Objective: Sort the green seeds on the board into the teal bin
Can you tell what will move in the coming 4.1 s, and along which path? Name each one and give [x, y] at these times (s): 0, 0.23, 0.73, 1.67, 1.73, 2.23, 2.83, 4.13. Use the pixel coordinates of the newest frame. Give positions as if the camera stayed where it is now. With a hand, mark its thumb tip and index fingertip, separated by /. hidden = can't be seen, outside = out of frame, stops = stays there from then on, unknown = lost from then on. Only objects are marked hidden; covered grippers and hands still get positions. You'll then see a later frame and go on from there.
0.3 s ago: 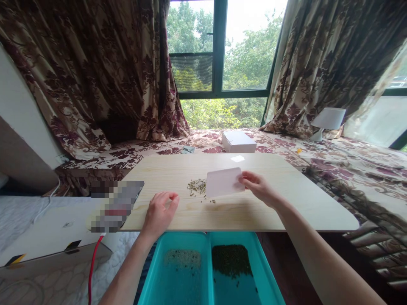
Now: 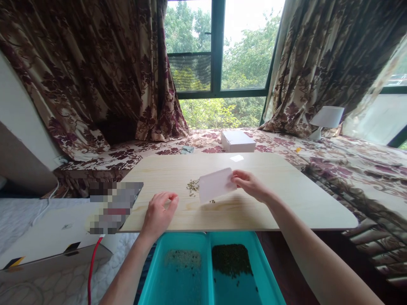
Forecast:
translucent white plastic scraper: [217, 185] [215, 186] [217, 189] [226, 185] [225, 186] [223, 182] stops
right hand: [233, 179]/[229, 180] [231, 179]/[227, 180] [233, 184]/[230, 184] [242, 183]/[240, 184] [240, 184]/[238, 185] [236, 179]/[234, 180] [237, 180]/[235, 182] [236, 179]/[233, 179]

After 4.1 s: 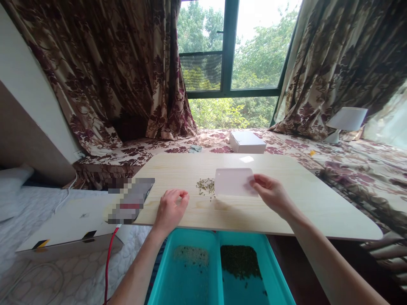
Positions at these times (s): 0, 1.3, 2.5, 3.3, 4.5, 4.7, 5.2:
translucent white plastic scraper: [235, 182] [192, 192] [204, 206] [260, 187] [249, 182] [246, 183] [244, 179]
left hand: [186, 195]/[188, 196] [161, 187]/[169, 187] [170, 188]/[176, 192] [188, 197]/[189, 196] stops
right hand: [248, 180]/[244, 180] [212, 186]/[207, 185] [224, 196]/[220, 195] [275, 190]/[272, 188] [262, 184]/[260, 182] [259, 182]/[259, 182] [255, 177]/[255, 177]

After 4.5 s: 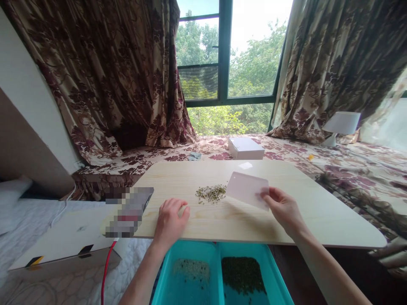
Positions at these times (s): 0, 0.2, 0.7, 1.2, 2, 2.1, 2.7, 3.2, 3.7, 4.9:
translucent white plastic scraper: [247, 190] [245, 191] [242, 187] [240, 186] [243, 191] [240, 192] [242, 188] [239, 188] [243, 190] [239, 190]
right hand: [260, 191]/[259, 189] [257, 190]/[257, 189] [253, 184]/[253, 185] [251, 182]/[250, 184] [256, 189]/[254, 189] [254, 188]/[252, 189] [253, 184]/[252, 185] [252, 184]/[250, 185] stops

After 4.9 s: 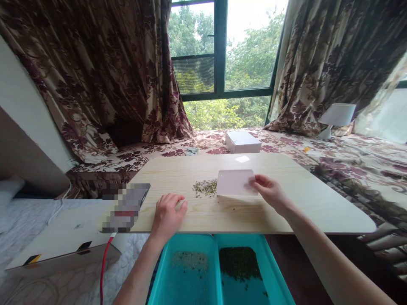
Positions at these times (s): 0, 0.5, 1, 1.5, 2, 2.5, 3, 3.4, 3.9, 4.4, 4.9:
translucent white plastic scraper: [236, 183] [233, 184] [229, 186] [235, 191] [224, 201] [234, 221] [235, 186] [235, 186] [233, 189] [235, 183] [244, 185]
right hand: [248, 180]/[247, 180] [245, 181]/[243, 180] [243, 183]/[240, 183] [250, 185]/[248, 187] [237, 192]/[235, 194] [252, 209]/[248, 209] [249, 183]/[247, 183] [248, 184]/[246, 184] [249, 186]/[246, 185] [248, 180]/[245, 181] [258, 185]/[256, 184]

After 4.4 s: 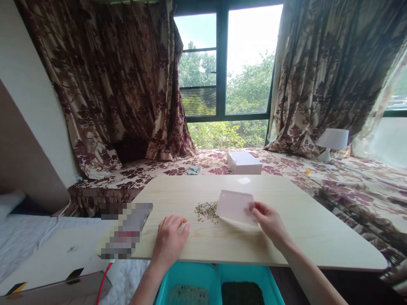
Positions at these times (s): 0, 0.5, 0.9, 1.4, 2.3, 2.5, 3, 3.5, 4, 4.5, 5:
translucent white plastic scraper: [237, 208] [245, 210] [240, 212] [237, 212] [242, 207] [242, 208] [242, 208] [239, 209] [240, 213] [239, 212] [234, 209]
right hand: [248, 205]/[246, 205] [259, 210]/[256, 209] [253, 210]/[250, 209] [251, 209]/[248, 209] [254, 205]/[251, 204] [257, 206]/[255, 205] [255, 207]/[253, 205] [254, 208]/[252, 205] [254, 210]/[251, 209] [252, 210]/[249, 209] [248, 209]/[245, 207]

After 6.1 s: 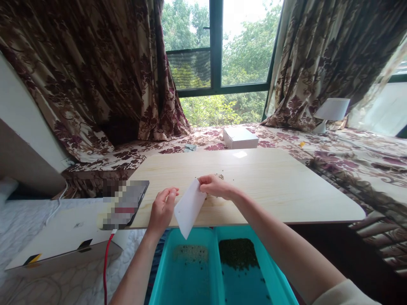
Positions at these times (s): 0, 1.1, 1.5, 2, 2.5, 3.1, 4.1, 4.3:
translucent white plastic scraper: [189, 208] [225, 186] [235, 204] [246, 180] [235, 176] [235, 179] [237, 182] [237, 178]
right hand: [204, 190]/[199, 190] [242, 185]/[239, 185] [250, 198]/[248, 199] [258, 179]/[257, 178] [246, 177]/[245, 174] [246, 179]/[244, 176] [248, 181]/[246, 178] [249, 178]/[246, 175]

